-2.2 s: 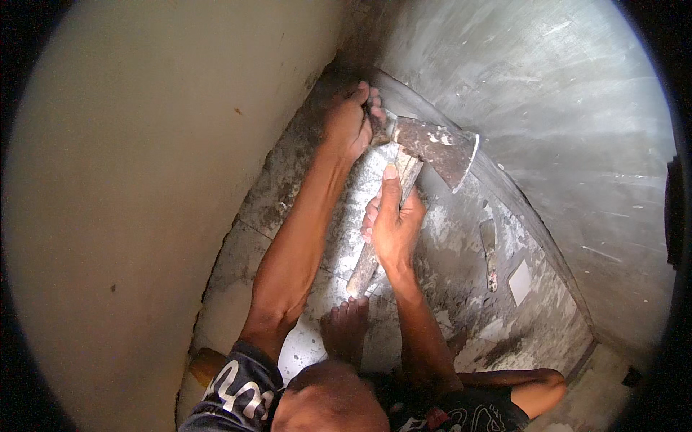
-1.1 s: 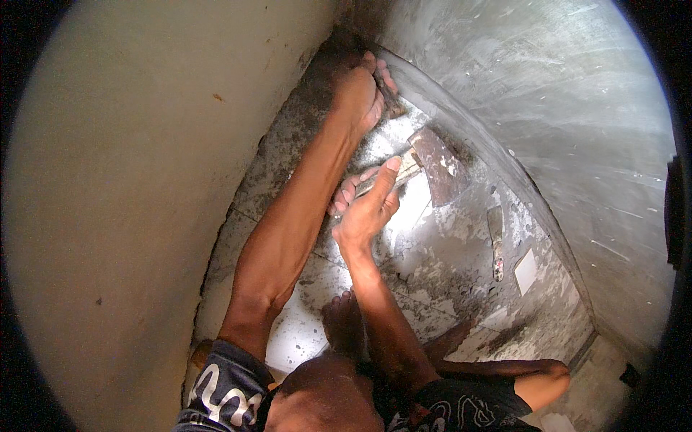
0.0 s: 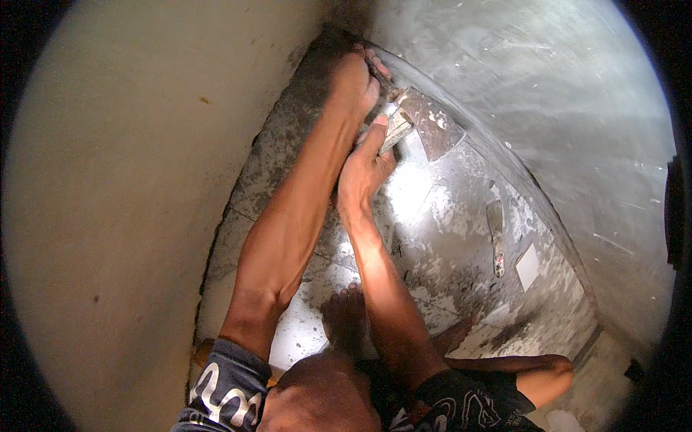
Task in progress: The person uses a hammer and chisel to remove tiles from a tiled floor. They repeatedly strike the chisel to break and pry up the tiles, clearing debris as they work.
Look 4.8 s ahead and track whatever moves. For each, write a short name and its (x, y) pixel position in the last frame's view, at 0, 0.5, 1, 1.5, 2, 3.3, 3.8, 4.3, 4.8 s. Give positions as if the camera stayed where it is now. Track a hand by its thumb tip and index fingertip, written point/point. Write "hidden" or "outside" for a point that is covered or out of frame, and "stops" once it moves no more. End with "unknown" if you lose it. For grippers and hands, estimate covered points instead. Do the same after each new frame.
rusty hatchet with wooden handle: (401, 123) (402, 121) (415, 136) (424, 158) (393, 126) (423, 158) (416, 147) (380, 121) (406, 148)
metal chisel: (381, 80) (381, 76) (380, 85) (371, 84) (372, 78) (361, 86) (356, 79) (352, 76) (383, 91)
left hand: (350, 46)/(361, 47) (353, 47)/(361, 45) (357, 59)/(364, 56) (350, 53)/(357, 54) (354, 49)/(361, 50) (339, 60)/(351, 61) (338, 53)/(343, 53) (321, 51)/(328, 49) (363, 55)/(372, 58)
right hand: (391, 122)/(365, 147) (395, 120)/(369, 142) (397, 133)/(373, 161) (402, 143)/(370, 163) (385, 129)/(362, 151) (408, 155)/(391, 188) (394, 144)/(371, 174) (352, 126)/(342, 153) (391, 149)/(372, 177)

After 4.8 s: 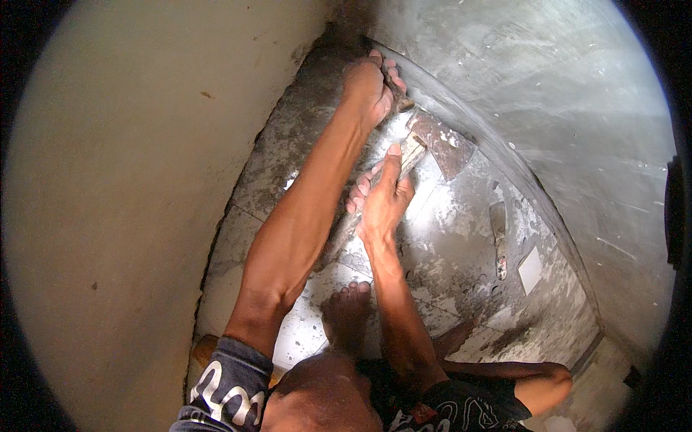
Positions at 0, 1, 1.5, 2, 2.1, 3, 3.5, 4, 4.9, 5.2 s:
rusty hatchet with wooden handle: (414, 147) (395, 121) (418, 141) (418, 143) (440, 163) (426, 151) (399, 122) (420, 150) (409, 132) (399, 144)
metal chisel: (393, 89) (353, 75) (385, 93) (386, 88) (392, 87) (380, 85) (379, 78) (371, 78) (365, 79) (356, 72)
left hand: (373, 52)/(382, 56) (351, 53)/(361, 55) (369, 60)/(377, 63) (369, 56)/(379, 60) (371, 55)/(381, 59) (360, 52)/(370, 56) (365, 54)/(371, 53) (357, 52)/(364, 52) (345, 47)/(357, 51) (337, 38)/(348, 42)
right hand: (399, 147)/(379, 175) (390, 121)/(370, 149) (404, 138)/(379, 165) (409, 138)/(381, 161) (414, 141)/(386, 162) (411, 138)/(382, 160) (392, 123)/(375, 141) (397, 128)/(371, 148) (389, 129)/(374, 156) (387, 147)/(371, 166)

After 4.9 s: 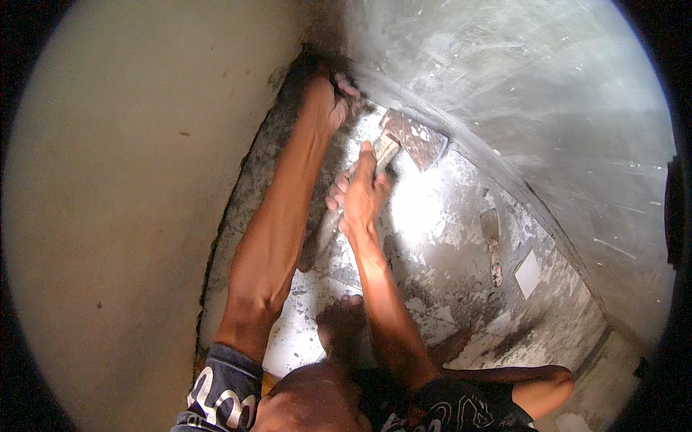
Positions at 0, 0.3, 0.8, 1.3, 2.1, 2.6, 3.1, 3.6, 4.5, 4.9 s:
rusty hatchet with wooden handle: (388, 146) (379, 158) (397, 163) (468, 214) (454, 220) (398, 160) (392, 178) (391, 173) (468, 231) (380, 142)
metal chisel: (345, 94) (334, 87) (339, 91) (346, 86) (346, 84) (325, 81) (338, 105) (333, 92) (340, 88) (347, 88)
left hand: (323, 63)/(334, 66) (313, 55)/(324, 58) (311, 62)/(319, 59) (319, 64)/(322, 58) (325, 65)/(322, 57) (311, 62)/(313, 59) (314, 74)/(324, 75) (311, 71)/(316, 67) (318, 73)/(317, 64) (331, 71)/(330, 63)
right hand: (368, 145)/(355, 172) (367, 164)/(352, 183) (383, 169)/(369, 183) (465, 200)/(425, 203) (403, 161)/(377, 181) (373, 149)/(348, 180) (373, 184)/(359, 193) (380, 180)/(358, 199) (427, 195)/(389, 211) (402, 165)/(374, 184)

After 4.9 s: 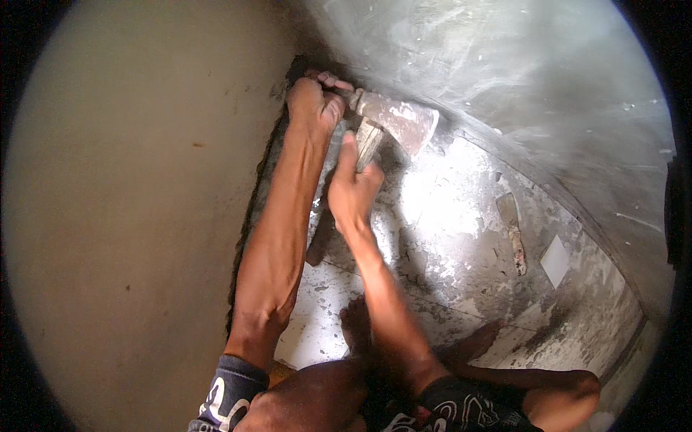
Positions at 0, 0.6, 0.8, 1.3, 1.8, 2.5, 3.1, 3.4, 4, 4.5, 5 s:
rusty hatchet with wooden handle: (369, 137) (352, 135) (412, 173) (369, 161) (399, 177) (420, 198) (403, 194) (405, 192) (414, 205) (391, 192) (396, 172)
metal chisel: (337, 92) (321, 90) (322, 93) (291, 98) (326, 141) (326, 115) (328, 140) (329, 129) (324, 134) (318, 114) (322, 95)
left hand: (319, 78)/(317, 71) (306, 80)/(303, 72) (306, 82)/(304, 75) (280, 90)/(280, 91) (303, 116)/(314, 115) (327, 93)/(337, 94) (325, 110)/(325, 112) (305, 97)/(294, 102) (333, 103)/(317, 90) (304, 93)/(313, 93) (304, 78)/(311, 80)
right hand: (394, 157)/(369, 178) (347, 143)/(337, 158) (373, 154)/(352, 171) (335, 159)/(320, 186) (380, 185)/(370, 191) (400, 210)/(395, 218) (400, 212)/(404, 206) (393, 214)/(394, 212) (398, 227)/(400, 230) (382, 212)/(382, 219) (376, 173)/(356, 184)

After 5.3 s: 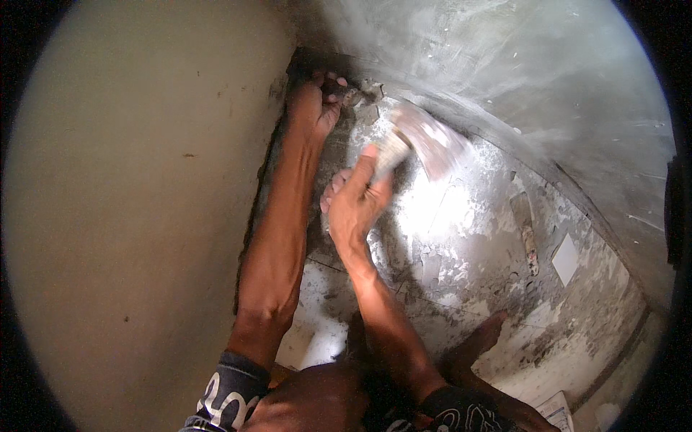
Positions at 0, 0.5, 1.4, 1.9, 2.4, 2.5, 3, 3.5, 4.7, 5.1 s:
rusty hatchet with wooden handle: (393, 151) (396, 156) (384, 154) (360, 135) (403, 168) (401, 174) (403, 160) (395, 142) (377, 178) (497, 199)
metal chisel: (336, 91) (350, 101) (338, 92) (328, 87) (358, 98) (359, 97) (362, 91) (352, 87) (324, 104) (326, 103)
left hand: (319, 72)/(325, 72) (337, 71)/(347, 72) (322, 66)/(333, 65) (316, 64)/(325, 67) (340, 72)/(354, 71) (341, 70)/(354, 69) (344, 68)/(355, 66) (332, 64)/(345, 65) (294, 85)/(311, 82) (293, 84)/(306, 81)
right hand: (368, 150)/(348, 165) (374, 161)/(362, 175) (358, 154)/(343, 175) (343, 142)/(343, 153) (380, 166)/(362, 191) (382, 164)/(361, 185) (368, 154)/(354, 157) (372, 145)/(363, 159) (361, 193)/(353, 209) (477, 204)/(450, 206)

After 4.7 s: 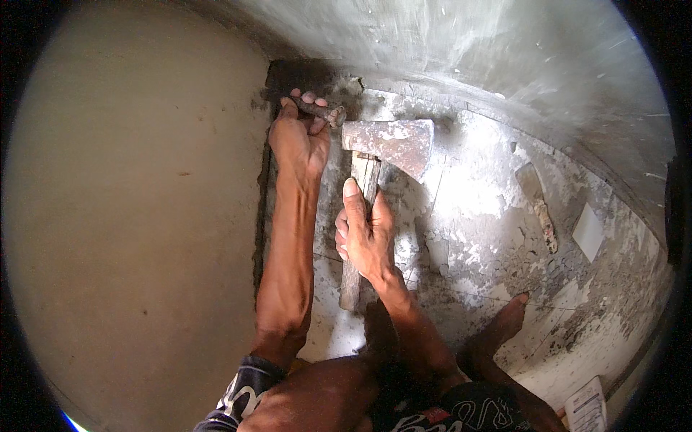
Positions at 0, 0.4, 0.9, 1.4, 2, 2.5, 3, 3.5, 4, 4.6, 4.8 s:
rusty hatchet with wooden handle: (365, 171) (477, 176) (469, 180) (486, 211) (423, 177) (414, 165) (404, 165) (409, 180) (433, 201) (389, 204) (437, 189)
metal chisel: (315, 109) (316, 107) (328, 103) (306, 106) (357, 110) (335, 148) (344, 147) (354, 145) (367, 143) (324, 136) hidden
left hand: (284, 98)/(299, 92) (283, 96)/(294, 92) (298, 90)/(309, 87) (274, 94)/(288, 90) (339, 95)/(358, 98) (332, 102)/(349, 103) (314, 117)/(331, 117) (328, 152)/(345, 154) (336, 126)/(348, 125) (300, 126)/(316, 125) (370, 130)/(385, 127)
right hand: (350, 187)/(348, 202) (456, 183)/(430, 189) (446, 184)/(417, 198) (474, 201)/(431, 212) (406, 192)/(396, 203) (406, 172)/(397, 179) (386, 189)/(406, 168) (397, 200)/(405, 191) (419, 219)/(404, 230) (376, 219)/(369, 241) (430, 209)/(413, 206)

